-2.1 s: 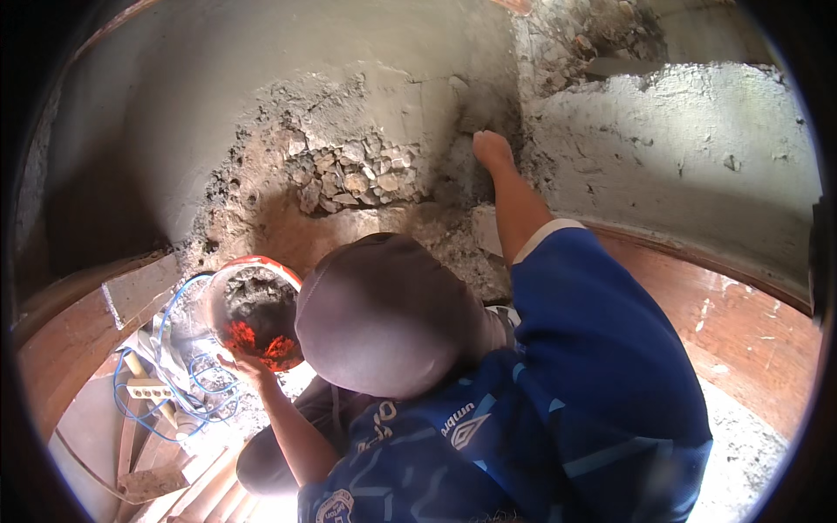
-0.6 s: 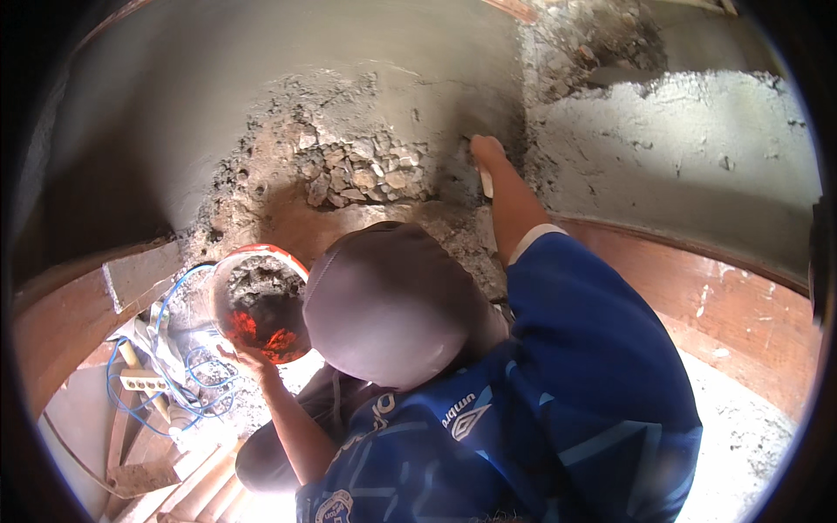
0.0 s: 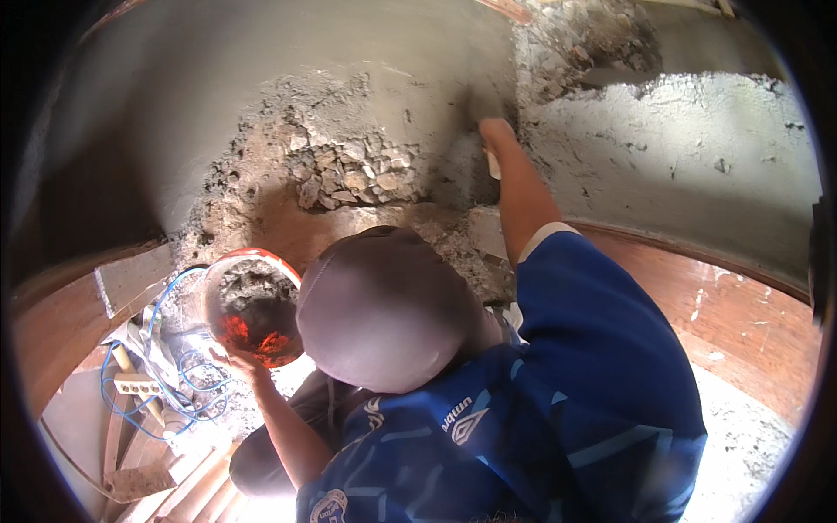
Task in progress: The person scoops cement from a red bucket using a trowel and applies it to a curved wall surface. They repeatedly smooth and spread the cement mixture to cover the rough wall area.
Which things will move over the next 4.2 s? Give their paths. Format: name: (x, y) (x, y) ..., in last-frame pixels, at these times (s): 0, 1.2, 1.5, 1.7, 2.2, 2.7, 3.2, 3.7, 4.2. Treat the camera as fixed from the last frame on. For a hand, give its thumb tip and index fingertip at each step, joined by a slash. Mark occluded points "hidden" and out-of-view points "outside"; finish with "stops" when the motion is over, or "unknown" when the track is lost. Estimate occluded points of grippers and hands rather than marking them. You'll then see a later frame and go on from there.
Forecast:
red bucket: hidden (250, 306) (248, 313) (251, 309) (253, 309) (262, 303) (262, 280) (279, 279) (271, 269)
metal trowel with pale handle: (487, 112) (465, 153) (445, 123) (396, 118) (395, 134) (344, 148) (259, 244) (305, 250) (310, 265)
right hand: (485, 137)/(490, 139) (448, 193)/(453, 188) (431, 145)/(440, 146) (394, 133)/(395, 140) (403, 175)/(411, 176) (349, 169)/(351, 168) (301, 217)/(298, 203) (327, 251)/(329, 231) (329, 257)/(345, 243)

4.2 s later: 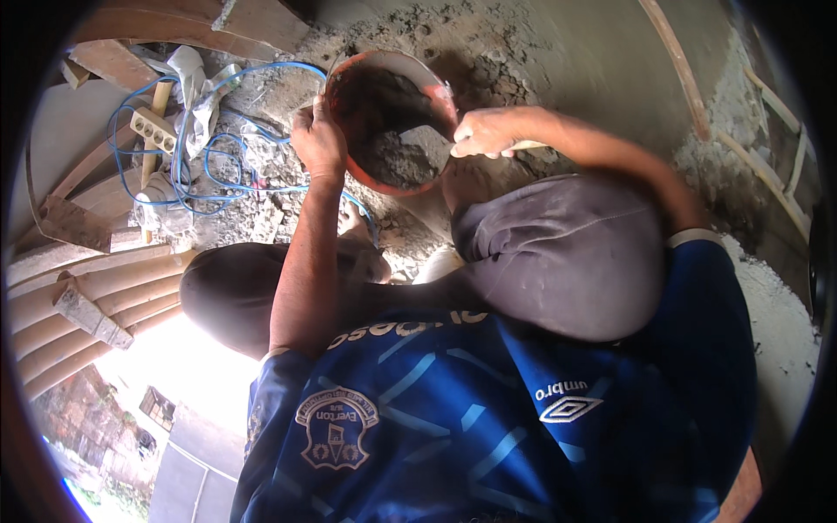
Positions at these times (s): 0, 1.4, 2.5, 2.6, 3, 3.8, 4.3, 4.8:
red bucket: (391, 123) (340, 138) (336, 141) (337, 141) (328, 140) (338, 140) stops
metal trowel with pale handle: (435, 146) (573, 62) (522, 41) (525, 42) (563, 120) (582, 106) (578, 126) (588, 89)
left hand: (317, 99)/(325, 110) (277, 133)/(283, 137) (276, 134)/(283, 137) (277, 134)/(283, 137) (270, 135)/(280, 138) (277, 132)/(287, 134) stops
right hand: (461, 154)/(480, 155) (569, 82)/(576, 86) (512, 71)/(510, 74) (516, 69)/(514, 72) (549, 128)/(551, 130) (578, 115)/(573, 118) (560, 136)/(557, 139) (587, 96)/(584, 101)

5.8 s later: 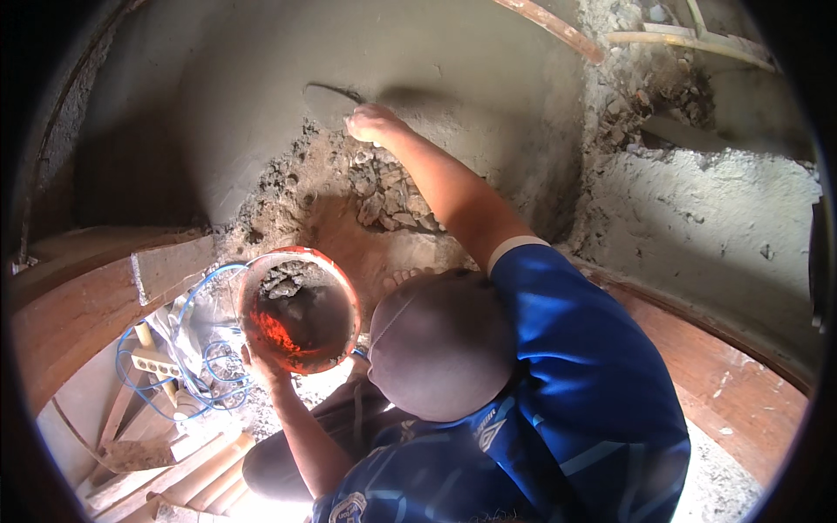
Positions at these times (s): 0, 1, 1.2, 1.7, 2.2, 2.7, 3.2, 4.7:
metal trowel with pale handle: (339, 110) (520, 158) (529, 140) (438, 102) (381, 96) (371, 123) (313, 108) (342, 107)
right hand: (362, 122)/(364, 124) (509, 177)/(511, 181) (521, 176)/(529, 175) (434, 100)/(437, 97) (390, 112)/(389, 120) (387, 135)/(397, 152) (339, 127)/(345, 140) (369, 118)/(381, 122)

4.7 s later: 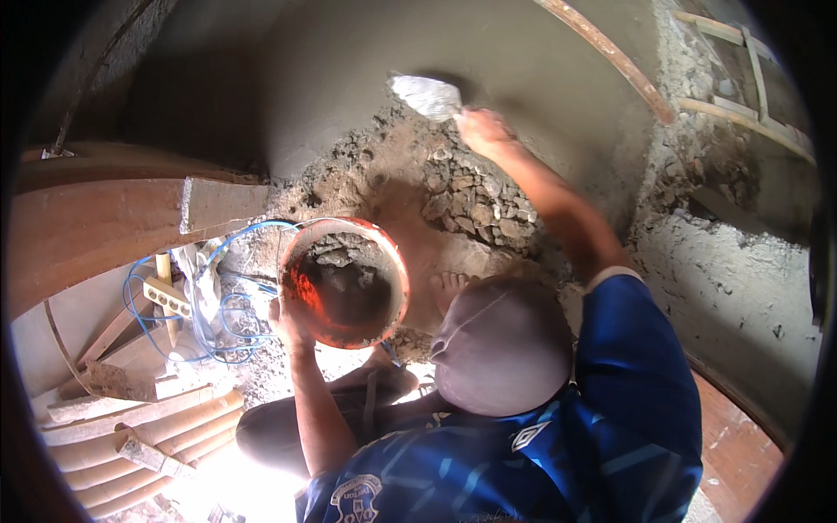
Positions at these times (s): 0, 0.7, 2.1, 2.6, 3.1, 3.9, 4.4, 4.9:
red bucket: (344, 282) (344, 284) (341, 283) (344, 282) (336, 285) (332, 279) (367, 263) (366, 260)
metal trowel with pale handle: (435, 101) (408, 111) (380, 121) (515, 109) (523, 123) (482, 189) (408, 204) (401, 256)
left hand: (283, 287)/(292, 293) (281, 287)/(293, 294) (283, 282)/(292, 285) (281, 286)/(292, 289) (279, 285)/(288, 284) (278, 283)/(287, 272) (308, 243)/(307, 260) (314, 235)/(313, 254)
right hand: (460, 119)/(468, 127) (426, 129)/(434, 137) (414, 129)/(421, 136) (508, 130)/(509, 133) (531, 154)/(531, 156) (497, 210)/(499, 219) (451, 213)/(461, 200) (430, 256)/(431, 251)

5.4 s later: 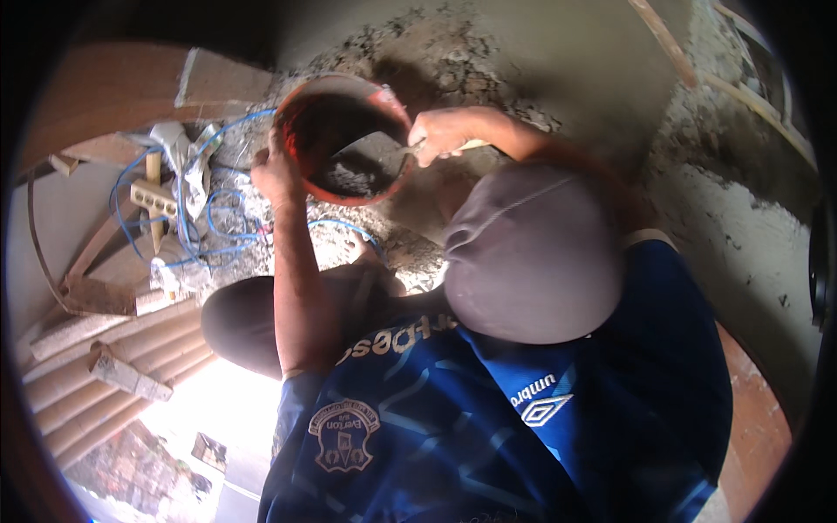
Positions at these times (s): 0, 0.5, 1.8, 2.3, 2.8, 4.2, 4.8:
red bucket: (344, 140) (322, 146) (317, 151) (317, 150) (321, 149) (316, 151) (327, 150)
metal trowel with pale handle: (388, 153) (474, 98) (580, 132) (557, 104) (563, 96) (583, 106) (550, 58)
left hand: (275, 128)/(283, 147) (270, 161)/(260, 145) (259, 155)/(265, 159) (262, 149)/(268, 148) (263, 148)/(272, 145) (260, 149)/(267, 142) (266, 146)/(273, 143)
right hand: (426, 164)/(434, 159) (505, 140)/(496, 141) (577, 142)/(570, 146) (551, 111)/(542, 117) (553, 122)/(553, 128) (586, 112)/(577, 119) (540, 82)/(538, 80)

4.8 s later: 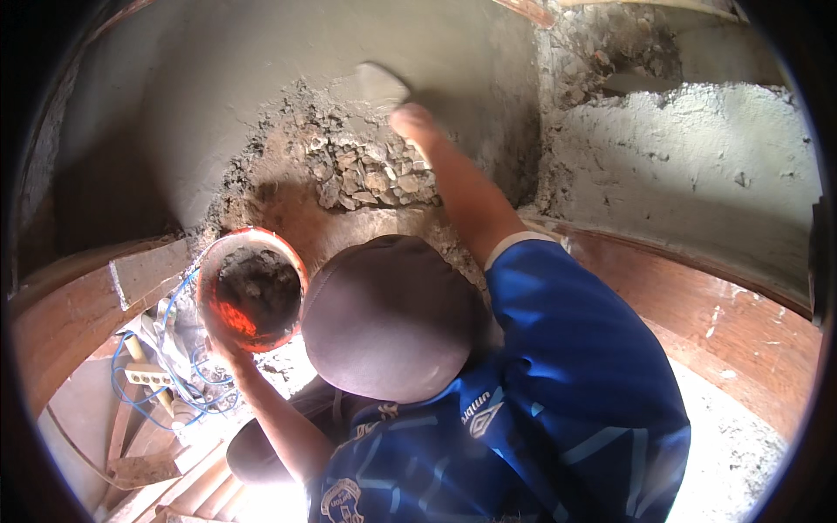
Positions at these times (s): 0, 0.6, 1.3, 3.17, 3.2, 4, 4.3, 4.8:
red bucket: (252, 289) (249, 296) (246, 302) (246, 310) (246, 309) (238, 314) (245, 314) (250, 303)
metal trowel with pale handle: (387, 93) (443, 100) (504, 103) (500, 87) (500, 85) (489, 78) (486, 72) (471, 113)
left hand: (204, 313)/(209, 305) (205, 324)/(209, 319) (206, 330)/(207, 323) (204, 334)/(209, 328) (204, 332)/(209, 327) (199, 338)/(204, 331) (204, 338)/(209, 331) (206, 330)/(211, 321)
right hand: (391, 121)/(389, 120) (449, 111)/(446, 121) (510, 128)/(513, 136) (510, 102)/(514, 111) (510, 100)/(513, 111) (502, 90)/(508, 98) (499, 89)/(505, 95) (493, 141)/(494, 141)

